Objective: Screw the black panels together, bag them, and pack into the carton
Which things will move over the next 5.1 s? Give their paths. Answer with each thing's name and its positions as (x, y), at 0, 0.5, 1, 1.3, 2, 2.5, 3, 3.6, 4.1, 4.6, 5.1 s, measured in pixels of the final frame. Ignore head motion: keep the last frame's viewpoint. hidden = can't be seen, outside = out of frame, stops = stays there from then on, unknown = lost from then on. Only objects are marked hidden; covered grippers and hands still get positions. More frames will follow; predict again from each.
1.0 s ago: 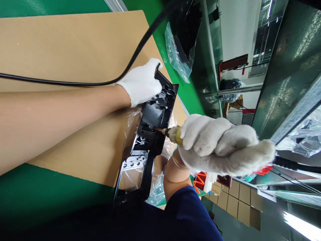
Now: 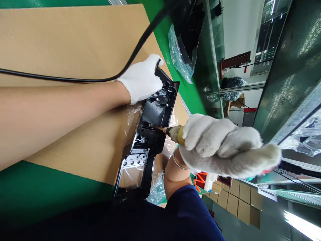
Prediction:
corded soldering iron with yellow handle: (183, 135) (182, 135) (182, 136) (182, 136) (182, 136) (182, 136) (182, 136) (182, 136) (182, 137) (181, 137) (174, 138)

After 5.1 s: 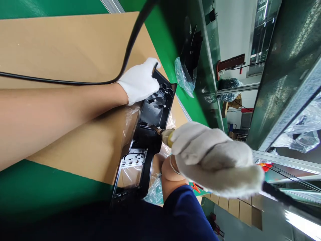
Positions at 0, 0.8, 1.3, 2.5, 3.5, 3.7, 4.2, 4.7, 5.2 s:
corded soldering iron with yellow handle: (174, 139) (187, 134) (185, 135) (183, 137) stops

